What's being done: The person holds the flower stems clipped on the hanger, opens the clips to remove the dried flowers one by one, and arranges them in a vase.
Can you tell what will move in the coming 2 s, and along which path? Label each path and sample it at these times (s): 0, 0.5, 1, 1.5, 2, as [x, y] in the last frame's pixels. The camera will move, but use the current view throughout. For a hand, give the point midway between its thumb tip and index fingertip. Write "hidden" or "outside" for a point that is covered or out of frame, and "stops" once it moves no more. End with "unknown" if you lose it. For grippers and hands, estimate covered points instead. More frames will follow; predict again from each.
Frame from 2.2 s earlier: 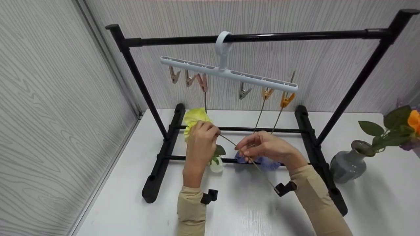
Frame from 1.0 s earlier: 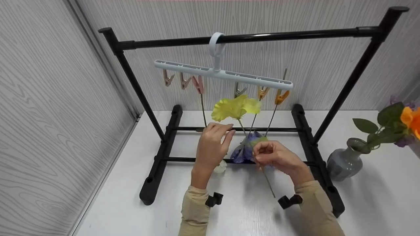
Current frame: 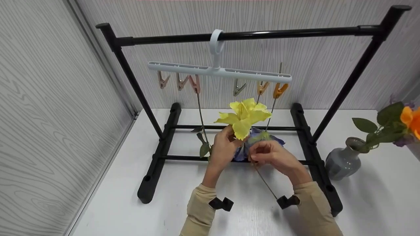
yellow flower with thin stem: [243, 118] [270, 102] [305, 92] [336, 77] [367, 74]
left hand: [244, 128] [248, 130] [257, 134] [265, 134] [268, 127]
right hand: [248, 154] [264, 143] [285, 133] [311, 123] [335, 117]

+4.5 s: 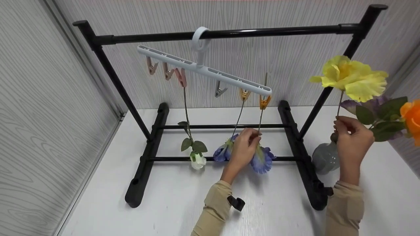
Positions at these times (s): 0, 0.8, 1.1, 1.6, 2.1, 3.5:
yellow flower with thin stem: [350, 80] [347, 92] [347, 96] stops
blue iris flower: [261, 157] [261, 157] [261, 157] [266, 163] [265, 167] [254, 176]
left hand: [258, 133] [258, 133] [258, 133] [262, 139] [262, 141] [257, 148]
right hand: [335, 115] [337, 116] [328, 113] [321, 119] [297, 120] [273, 104]

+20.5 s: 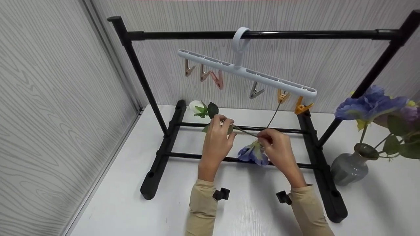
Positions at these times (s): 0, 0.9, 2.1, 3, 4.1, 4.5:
white rose with green leaves: [211, 115] [218, 111] [222, 112] [225, 113] stops
left hand: [232, 125] [224, 115] [229, 116] [232, 118] [236, 119] [235, 118]
right hand: [256, 134] [261, 132] [263, 140] [261, 143] stops

